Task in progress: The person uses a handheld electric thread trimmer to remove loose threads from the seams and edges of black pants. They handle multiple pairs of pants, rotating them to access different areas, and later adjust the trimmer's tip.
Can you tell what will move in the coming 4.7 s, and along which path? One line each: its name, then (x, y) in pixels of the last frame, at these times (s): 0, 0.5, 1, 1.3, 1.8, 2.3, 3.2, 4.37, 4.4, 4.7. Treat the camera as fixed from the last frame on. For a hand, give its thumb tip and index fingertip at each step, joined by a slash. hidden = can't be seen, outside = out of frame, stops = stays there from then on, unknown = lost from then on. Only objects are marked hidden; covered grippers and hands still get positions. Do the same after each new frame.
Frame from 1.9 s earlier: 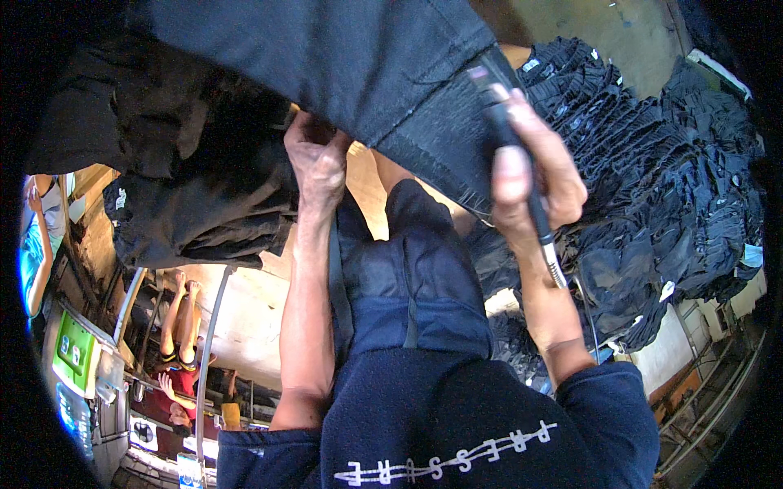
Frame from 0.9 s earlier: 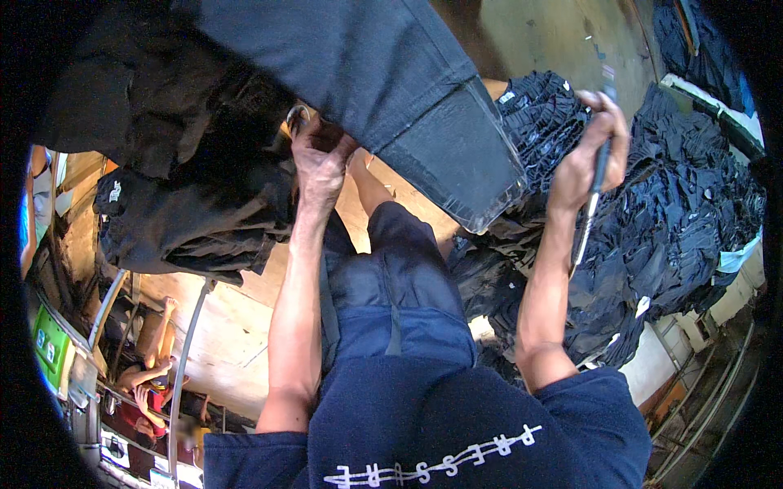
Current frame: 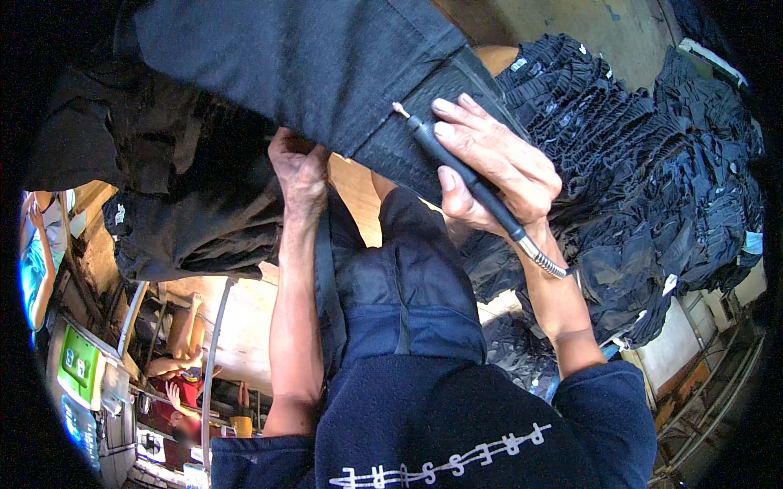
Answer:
black pen-shaped electric trimmer: (465, 175) (475, 163) (484, 153) (479, 158) (462, 176) (472, 168) (553, 99) (628, 366) (632, 373) (637, 355)
black pants with white logo: (300, 67) (298, 67) (299, 68) (298, 68) (296, 70) (296, 70) (249, 2) (527, 219) (534, 228) (534, 222)
left hand: (324, 144)/(319, 127) (332, 134)/(321, 118) (329, 137)/(316, 118) (329, 134)/(321, 123) (329, 138)/(321, 118) (330, 136)/(318, 115) (181, 164)/(156, 145) (489, 118)/(459, 78) (511, 163)/(485, 107) (476, 191)/(445, 177)
right hand: (446, 161)/(441, 127) (455, 146)/(458, 113) (470, 134)/(471, 97) (457, 140)/(462, 107) (445, 161)/(440, 127) (450, 149)/(450, 116) (493, 52)/(537, 40) (645, 335)/(650, 336) (652, 347)/(656, 348) (649, 327)/(654, 332)

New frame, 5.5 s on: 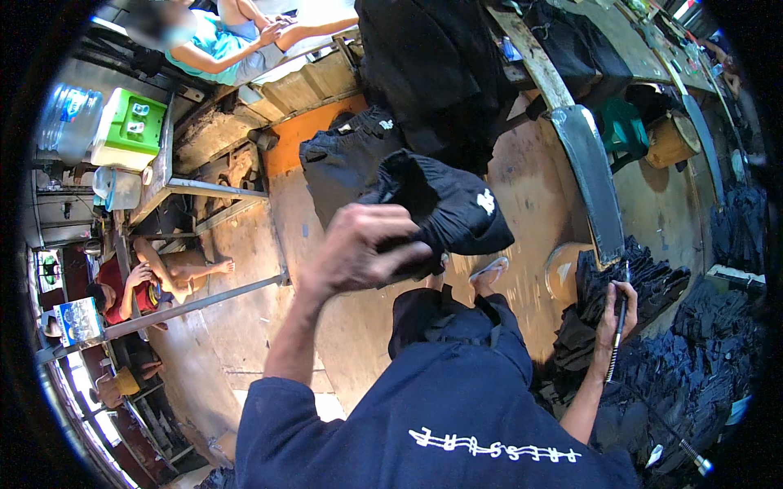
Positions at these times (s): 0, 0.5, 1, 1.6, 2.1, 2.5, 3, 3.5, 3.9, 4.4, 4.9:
black pen-shaped electric trimmer: (620, 315) (582, 349) (601, 365) (651, 328) (621, 354) (594, 207) (621, 236) (605, 195) (622, 227) (614, 179) (595, 152)
black pants with white logo: (440, 208) (407, 148) stops
black pants with white logo: hidden hidden hidden (664, 301) (648, 319) (602, 231) (599, 183) (584, 152) (587, 162) (588, 148) (588, 143)
left hand: (422, 251)/(412, 238) (342, 143)/(321, 104) (443, 265)/(442, 250) (608, 234)/(616, 224) (641, 290)/(655, 295) (597, 164)/(607, 183) (571, 163)/(579, 130) (548, 104)/(558, 82) (576, 137)/(583, 116) (577, 140)/(579, 114) (575, 138)/(578, 111)
right hand: (614, 286)/(618, 285) (577, 323)/(581, 322) (612, 344)/(612, 341) (656, 313)/(665, 320) (616, 341)/(632, 345) (585, 193)/(600, 197) (610, 217)/(627, 218) (590, 179)/(606, 174) (609, 210)/(619, 210) (607, 170)/(611, 166) (590, 148)/(593, 138)

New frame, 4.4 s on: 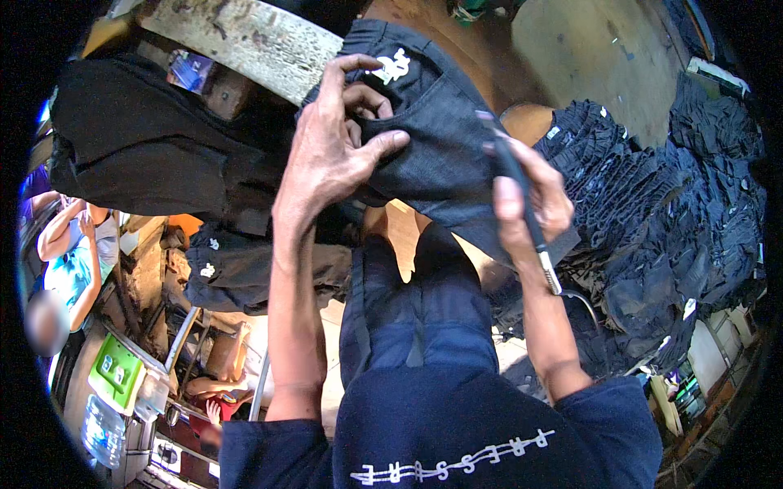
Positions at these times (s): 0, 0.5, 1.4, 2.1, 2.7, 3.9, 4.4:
black pen-shaped electric trimmer: (519, 189) (447, 180) (453, 182) (458, 178) (488, 163) stops
left hand: (402, 139)/(376, 67) (395, 139)/(369, 68) (400, 137)/(358, 67) (404, 135)/(356, 64) (407, 142)/(358, 69) (403, 134)/(358, 65) (408, 130)/(359, 72)
right hand: (497, 175)/(508, 146) (434, 166)/(430, 133) (436, 169)/(435, 134) (444, 162)/(444, 132) (473, 149)/(474, 117) (460, 158)/(459, 124) (463, 153)/(464, 121)

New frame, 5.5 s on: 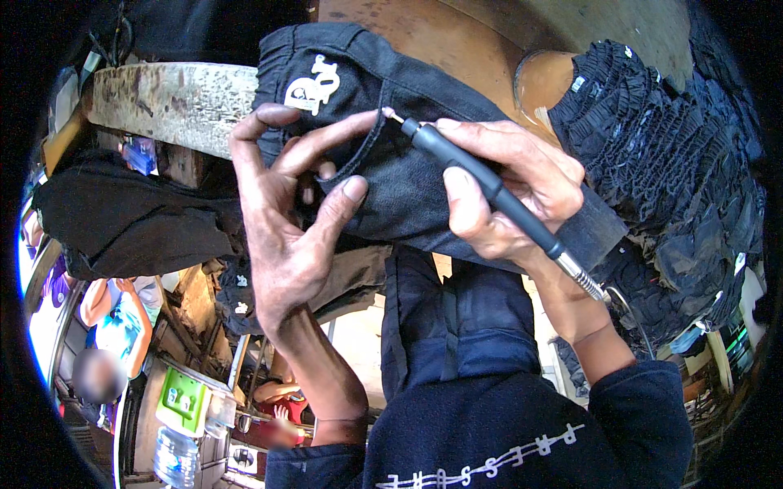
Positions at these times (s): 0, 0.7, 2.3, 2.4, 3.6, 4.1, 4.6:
black pen-shaped electric trimmer: (487, 187) (487, 172) (484, 195) (476, 192) (451, 179) (469, 181) (465, 176)
black pants with white logo: (410, 171) (416, 183) (388, 170) (378, 168) hidden hidden hidden
left hand: (366, 176)/(292, 118) (374, 183)/(326, 103) (371, 96)/(237, 26) (355, 89)/(234, 24) unknown
right hand: (462, 163)/(448, 121) (455, 144)/(451, 111) (455, 194)/(455, 153) (444, 182)/(437, 145) (418, 155)/(397, 122) (437, 159)/(417, 124) (430, 152)/(413, 121)

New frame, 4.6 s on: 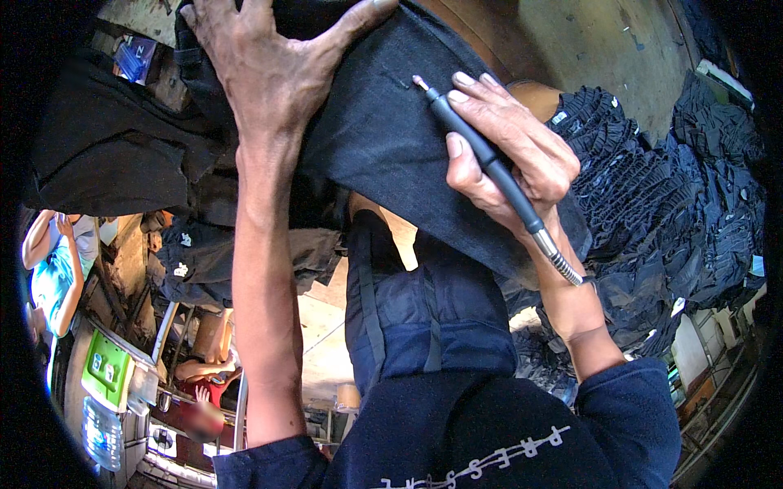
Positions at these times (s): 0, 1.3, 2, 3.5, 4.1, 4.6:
black pen-shaped electric trimmer: (487, 159) (546, 121) (564, 141) (497, 279) (504, 275) (626, 263)
black pants with white logo: hidden (387, 28) (348, 36) (417, 111) (409, 117) (403, 113)
right hand: (457, 130)/(456, 96) (497, 86)/(530, 64) (518, 115)/(532, 94) (487, 263)/(485, 247) (490, 258)/(492, 243) (639, 247)/(638, 220)

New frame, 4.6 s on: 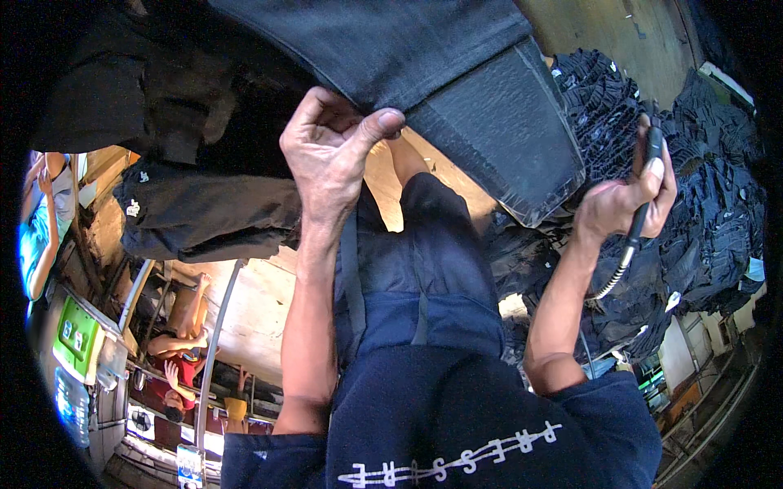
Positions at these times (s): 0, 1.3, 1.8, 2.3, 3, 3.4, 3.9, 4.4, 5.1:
black pen-shaped electric trimmer: (645, 189) hidden hidden hidden (154, 458) (256, 465) (299, 399) (270, 426) outside
black pants with white logo: (379, 49) outside stops
right hand: (660, 164)/(653, 137) outside unknown

